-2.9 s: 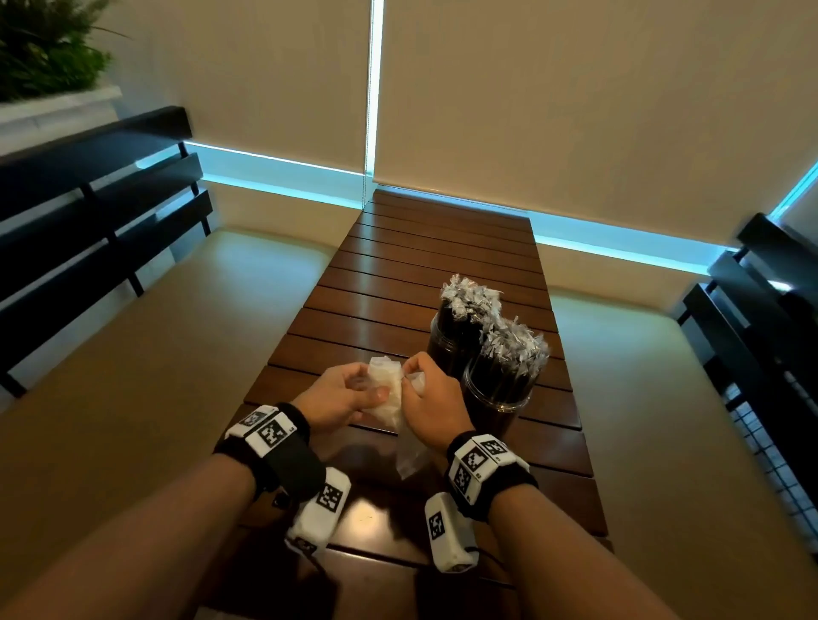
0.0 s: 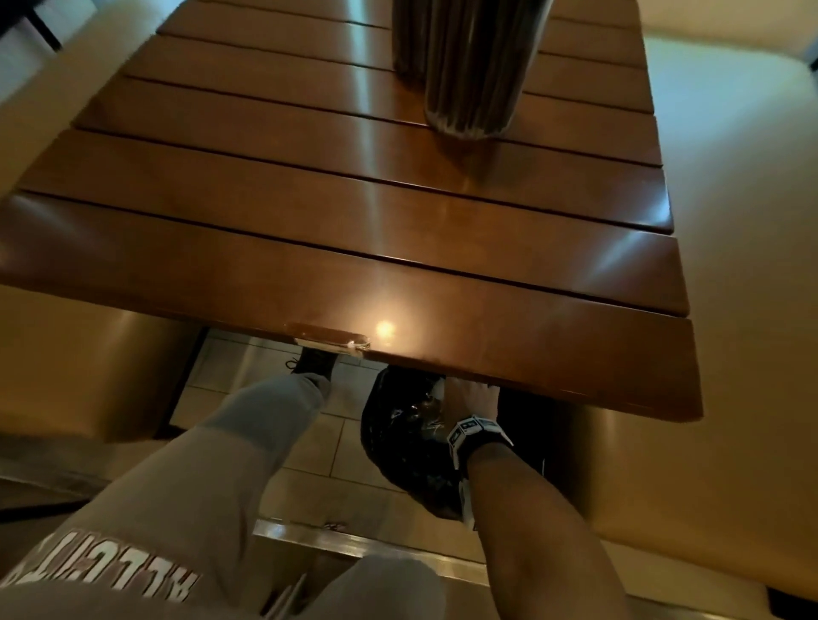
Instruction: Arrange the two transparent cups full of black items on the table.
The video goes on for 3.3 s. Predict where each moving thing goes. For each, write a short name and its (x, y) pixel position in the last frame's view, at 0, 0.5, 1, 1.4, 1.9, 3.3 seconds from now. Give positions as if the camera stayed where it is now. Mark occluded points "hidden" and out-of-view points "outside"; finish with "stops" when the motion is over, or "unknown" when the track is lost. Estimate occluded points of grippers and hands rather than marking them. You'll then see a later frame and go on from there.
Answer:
transparent cup of black straws: (483, 54) (483, 54) (483, 54) (483, 54) (502, 14) outside
transparent cup of black straws: (409, 36) (409, 36) (409, 36) (409, 36) (409, 36) outside

